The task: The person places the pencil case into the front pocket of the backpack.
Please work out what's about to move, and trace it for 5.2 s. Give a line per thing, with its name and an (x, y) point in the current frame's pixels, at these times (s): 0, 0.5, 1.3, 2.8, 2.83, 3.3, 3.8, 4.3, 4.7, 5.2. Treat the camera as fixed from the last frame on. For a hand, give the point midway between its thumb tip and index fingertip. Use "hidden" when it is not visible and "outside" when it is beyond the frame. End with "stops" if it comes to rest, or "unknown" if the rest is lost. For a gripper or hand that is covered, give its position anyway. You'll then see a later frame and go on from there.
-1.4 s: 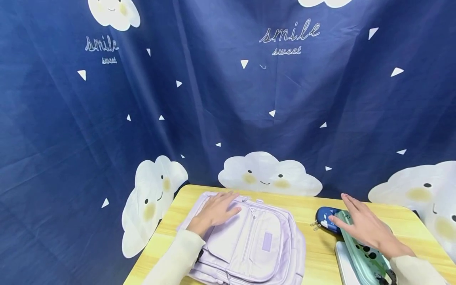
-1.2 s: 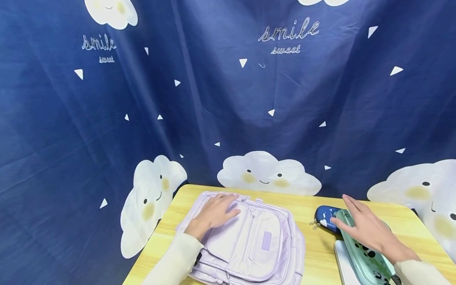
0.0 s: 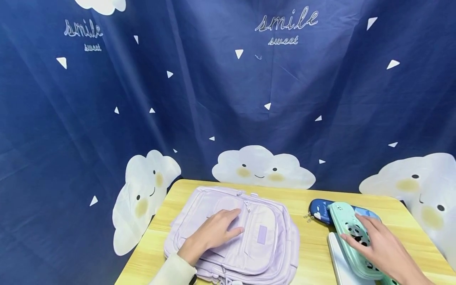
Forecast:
mint green panda pencil case: (355, 239) (355, 239) (355, 239) (353, 238) (353, 238) (353, 238) (347, 235) (335, 236) (323, 237) (316, 237)
left hand: (240, 220) (245, 234) (260, 253) (271, 268) (271, 268) (268, 265) (265, 255) (258, 244) (252, 237) (244, 230)
right hand: (351, 226) (355, 235) (351, 238) (353, 243) (353, 244) (354, 245) (350, 242) (337, 243) (326, 247) (320, 248)

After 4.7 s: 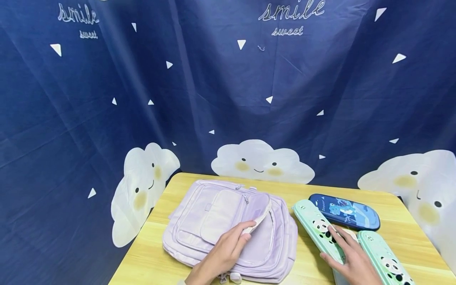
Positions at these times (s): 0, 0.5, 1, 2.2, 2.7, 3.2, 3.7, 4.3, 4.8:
mint green panda pencil case: (321, 231) (314, 231) (301, 228) (282, 234) (273, 236) (264, 237) (255, 241) (248, 238) (246, 238)
left hand: (251, 231) (243, 223) (234, 219) (227, 217) (226, 212) (225, 210) stops
right hand: (324, 241) (318, 242) (306, 238) (286, 244) (279, 246) (270, 249) (263, 251) (255, 248) (253, 248)

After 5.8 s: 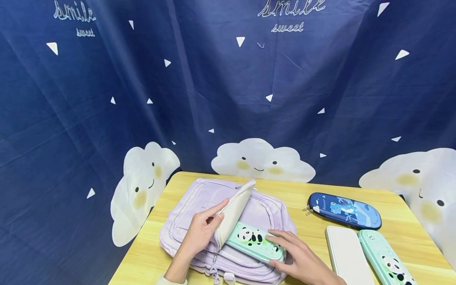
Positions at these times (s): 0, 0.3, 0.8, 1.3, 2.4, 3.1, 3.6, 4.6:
mint green panda pencil case: (252, 240) (251, 240) (250, 239) (244, 237) (234, 239) stops
right hand: (266, 251) (267, 250) (266, 249) (260, 245) (242, 244) (245, 244) (248, 245) (238, 241)

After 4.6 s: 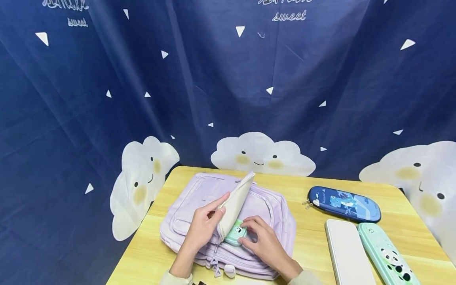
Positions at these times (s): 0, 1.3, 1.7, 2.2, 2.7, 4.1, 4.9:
left hand: (226, 202) (225, 203) (227, 202) (230, 199) (236, 198) (247, 200) (243, 200)
right hand: (238, 235) (240, 234) (267, 233) (298, 238) (315, 241) (333, 247) (335, 254)

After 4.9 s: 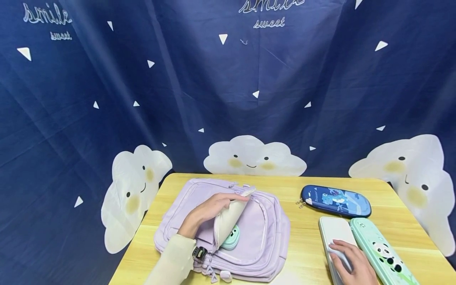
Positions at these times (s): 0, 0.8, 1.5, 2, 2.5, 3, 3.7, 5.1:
white pencil case: (342, 249) (342, 249) (342, 249) (342, 250) (342, 248) (338, 240) (325, 227) (300, 217)
left hand: (236, 203) (237, 201) (232, 198) stops
right hand: (329, 251) (333, 256) (336, 261) (338, 263) (343, 260) (340, 253) (326, 240) (304, 230)

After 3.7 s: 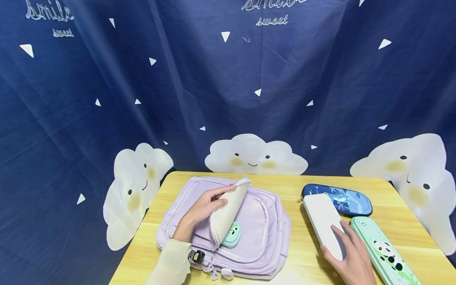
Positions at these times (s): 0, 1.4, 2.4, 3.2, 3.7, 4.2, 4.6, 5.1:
white pencil case: (326, 226) (302, 215) (277, 214) (271, 214) (265, 214) (260, 215) stops
right hand: (327, 238) (305, 229) (283, 228) (277, 227) (272, 227) (267, 228) stops

